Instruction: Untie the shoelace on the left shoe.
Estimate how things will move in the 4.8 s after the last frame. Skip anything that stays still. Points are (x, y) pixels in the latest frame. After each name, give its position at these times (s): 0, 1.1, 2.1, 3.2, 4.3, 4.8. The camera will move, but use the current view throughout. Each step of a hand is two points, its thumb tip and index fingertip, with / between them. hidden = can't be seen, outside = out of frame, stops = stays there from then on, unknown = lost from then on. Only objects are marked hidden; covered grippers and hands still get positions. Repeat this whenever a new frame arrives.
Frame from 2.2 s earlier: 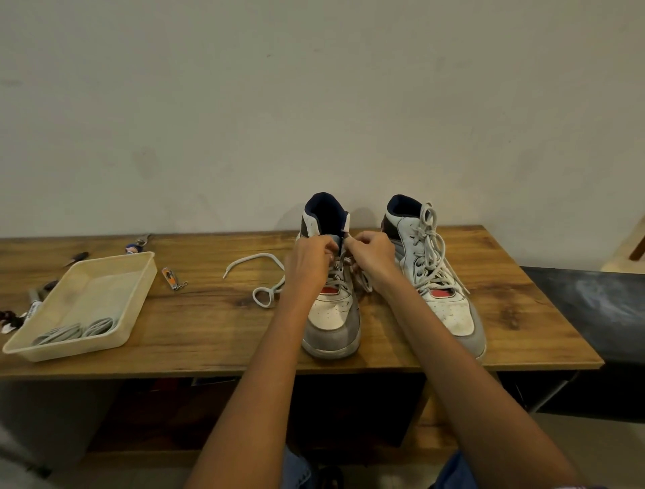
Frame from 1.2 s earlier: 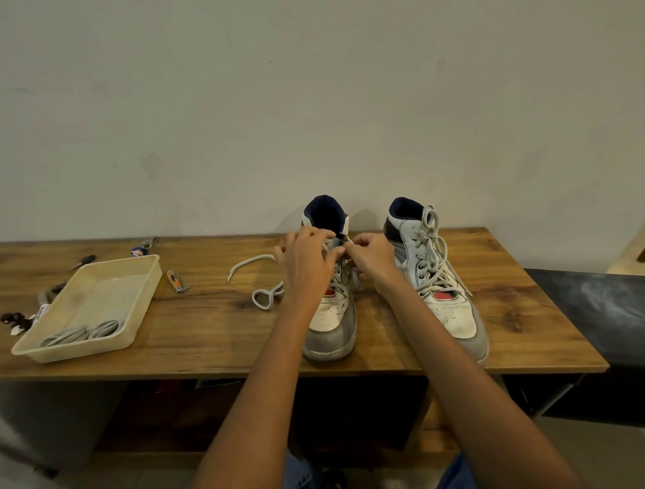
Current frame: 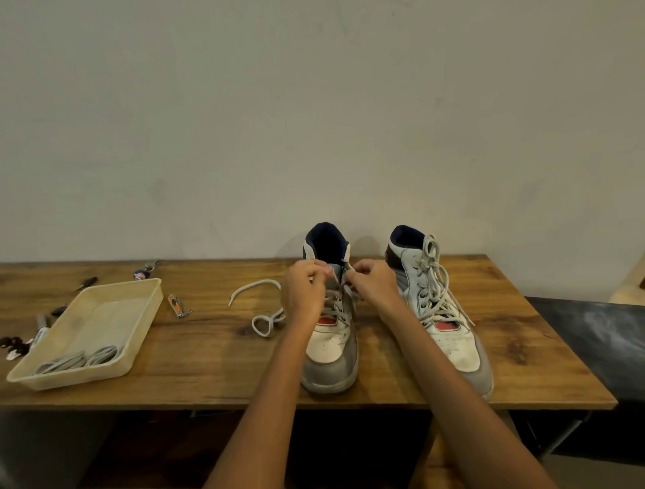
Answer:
off-white shoelace: (333, 300) (322, 296) (337, 303) (314, 305) (319, 300) (330, 297)
left hand: (323, 263)/(329, 269) (292, 236)/(306, 241) (345, 289)/(337, 283) (316, 271)/(314, 277) stops
right hand: (347, 274)/(343, 278) (347, 273)/(344, 277) (347, 273)/(345, 277) (324, 279)/(321, 269) (325, 281)/(323, 272) (354, 245)/(348, 228)

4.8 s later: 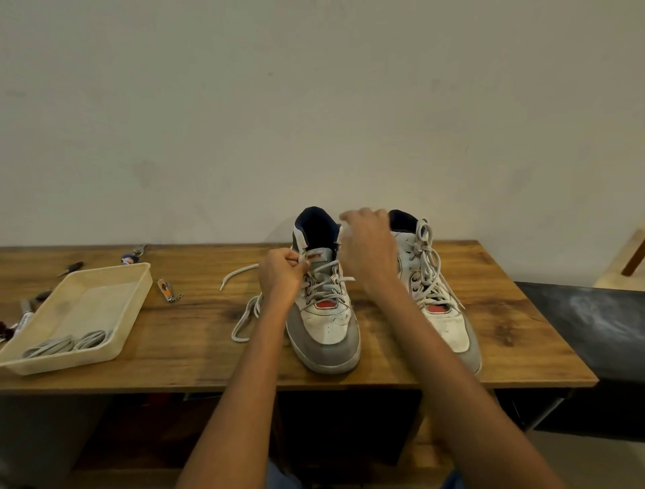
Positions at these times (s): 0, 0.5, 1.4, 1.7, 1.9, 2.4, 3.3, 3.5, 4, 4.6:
off-white shoelace: (322, 281) (322, 278) (319, 282) (308, 285) (325, 288) (318, 289) (331, 292) (318, 282) (328, 289) (327, 291)
left hand: (308, 258)/(304, 260) (305, 257)/(302, 259) (303, 256)/(301, 258) (301, 257)/(301, 259) (297, 256)/(296, 260) (300, 257)/(297, 259) (324, 266)/(330, 261) (288, 258)/(291, 251) (332, 262)/(331, 272) (328, 270)/(323, 275)
right hand: (347, 229)/(341, 212) (375, 189)/(375, 191) (337, 236)/(337, 218) (313, 262)/(312, 259) (414, 174)/(402, 179) (330, 234)/(351, 250) (338, 273)/(337, 280) (339, 271)/(339, 278) (337, 270)/(339, 278) (332, 271)/(340, 277)

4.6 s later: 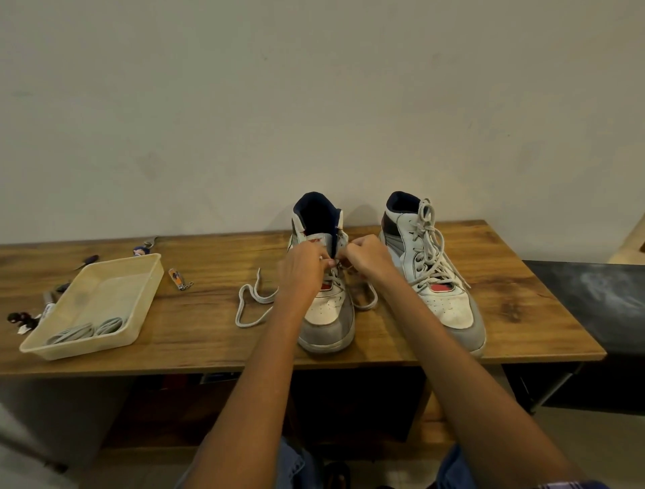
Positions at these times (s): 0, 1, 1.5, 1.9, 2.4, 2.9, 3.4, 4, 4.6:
off-white shoelace: (332, 274) (317, 264) (331, 273) (311, 261) (327, 271) (329, 273) (300, 276) (310, 273) (312, 274)
left hand: (332, 254)/(327, 259) (278, 214)/(296, 218) (335, 257)/(329, 256) (254, 216)/(277, 219) (331, 247)/(323, 261) (329, 237)/(326, 252) (280, 255)/(255, 248) (302, 253)/(292, 268) (313, 248)/(305, 269)
right hand: (336, 255)/(344, 260) (335, 252)/(340, 264) (336, 253)/(340, 264) (335, 252)/(339, 262) (336, 252)/(340, 263) (336, 251)/(340, 262) (336, 249)/(342, 261) (321, 249)/(325, 248) (316, 253)/(315, 248)

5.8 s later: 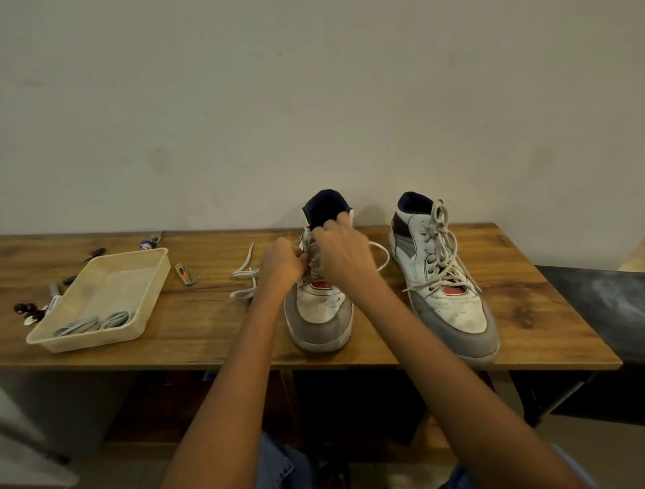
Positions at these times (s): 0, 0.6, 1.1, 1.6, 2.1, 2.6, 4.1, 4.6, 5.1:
white and grey high-top sneaker: (319, 279) (320, 279) (320, 278) (322, 278) (331, 281) (319, 277) (333, 280) (327, 276) (331, 280)
off-white shoelace: (315, 268) (321, 269) (347, 267) (339, 276) (340, 278) (322, 270) (337, 275) (316, 267) (338, 280)
left hand: (302, 255)/(301, 271) (306, 254)/(304, 271) (299, 256)/(301, 271) (306, 256)/(311, 260) (339, 267)/(339, 262) (291, 242)/(293, 247) (341, 265)/(338, 263) (277, 229)/(294, 232) (341, 260)/(335, 267)
right hand: (321, 241)/(316, 226) (335, 220)/(333, 198) (404, 164)/(396, 171) (365, 239)/(373, 242) (346, 259)/(347, 264) (340, 254)/(344, 264) (346, 253)/(357, 264) stops

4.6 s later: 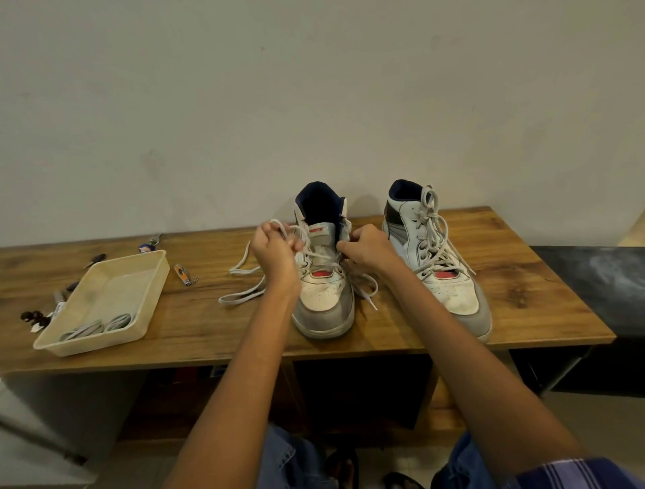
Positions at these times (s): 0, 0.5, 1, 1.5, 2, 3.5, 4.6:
off-white shoelace: (309, 259) (333, 271) (311, 260) (329, 269) (324, 269) (282, 272) (313, 258)
left hand: (269, 224)/(285, 225) (335, 251)/(330, 259) (277, 206)/(296, 215) (326, 245)/(329, 248) (336, 240)/(326, 231) (228, 231)/(245, 231) (296, 248)/(295, 255)
right hand: (338, 244)/(350, 252) (338, 244)/(349, 252) (335, 242)/(345, 252) (337, 244)/(348, 252) (335, 245)/(347, 253) (336, 244)/(347, 252) (332, 242)/(334, 235)

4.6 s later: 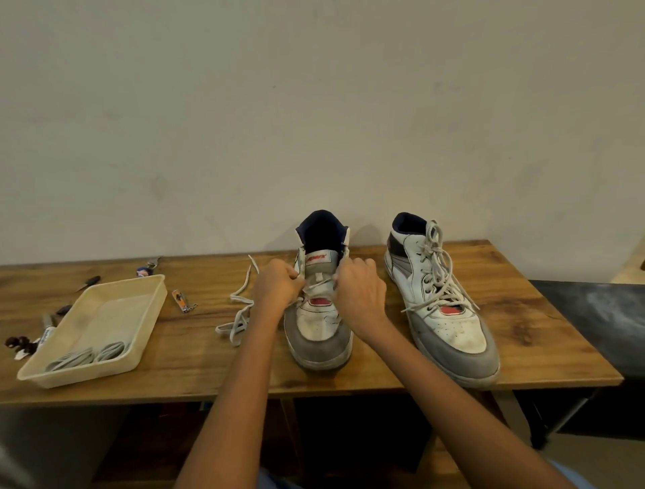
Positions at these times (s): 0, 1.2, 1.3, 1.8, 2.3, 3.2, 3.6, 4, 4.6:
off-white shoelace: (317, 289) (314, 285) (321, 283) (313, 293) (313, 296) (373, 307) (326, 306) (340, 302) (319, 294)
left hand: (299, 278)/(299, 285) (306, 279)/(302, 277) (306, 279)/(302, 277) (304, 279)/(310, 285) (304, 280)/(307, 283) (305, 277)/(307, 281) (308, 277)/(305, 280) (330, 288)/(328, 269) (286, 265)/(292, 266)
right hand: (337, 273)/(339, 266) (326, 259)/(321, 265) (376, 219)/(364, 221) (313, 277)/(316, 275) (321, 266)/(318, 238) (380, 223)/(381, 238) (321, 270)/(342, 275) (346, 278)/(346, 285) (342, 280)/(345, 280)

